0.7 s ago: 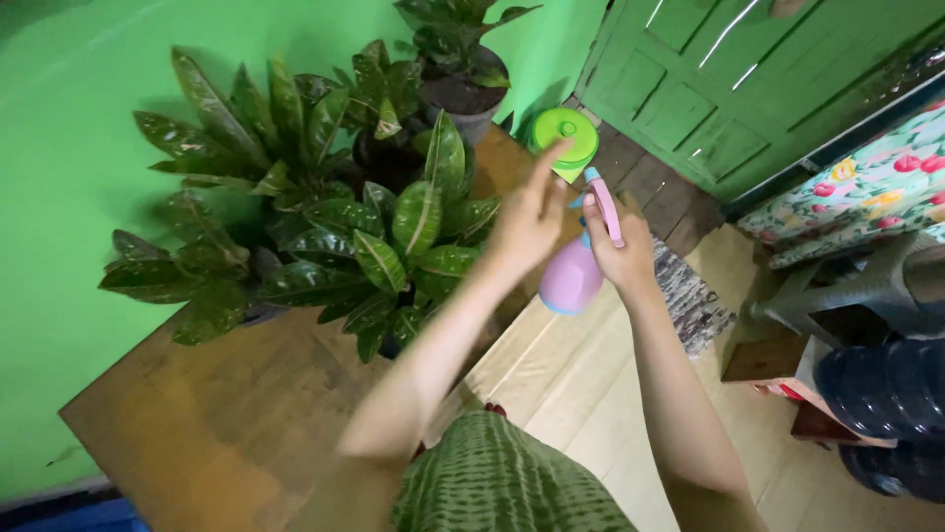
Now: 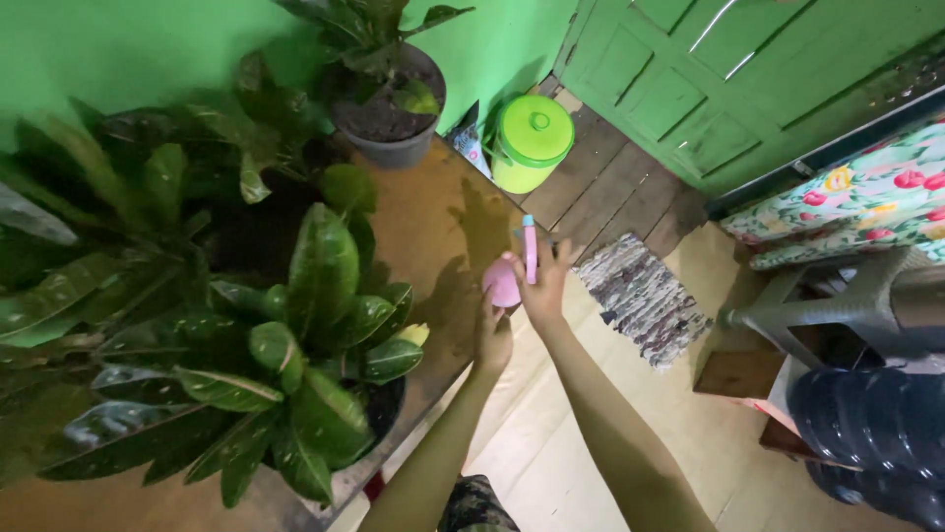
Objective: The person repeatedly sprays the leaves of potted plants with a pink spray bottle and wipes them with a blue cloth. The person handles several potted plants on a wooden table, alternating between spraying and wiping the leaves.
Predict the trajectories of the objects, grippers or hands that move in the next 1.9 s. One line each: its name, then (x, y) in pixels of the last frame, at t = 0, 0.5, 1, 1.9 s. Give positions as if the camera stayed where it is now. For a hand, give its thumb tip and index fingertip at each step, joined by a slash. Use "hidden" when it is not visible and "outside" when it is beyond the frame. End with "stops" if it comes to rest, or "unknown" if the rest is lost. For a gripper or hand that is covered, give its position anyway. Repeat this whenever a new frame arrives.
blue cloth: hidden (540, 254) (594, 308) (379, 287)
left hand: (507, 318)/(493, 286) (512, 312)/(500, 282) (560, 331)/(554, 297) (310, 302)/(281, 242)
right hand: (501, 255)/(526, 235) (503, 271)/(546, 220) (589, 323)/(646, 291) (379, 290)/(387, 237)

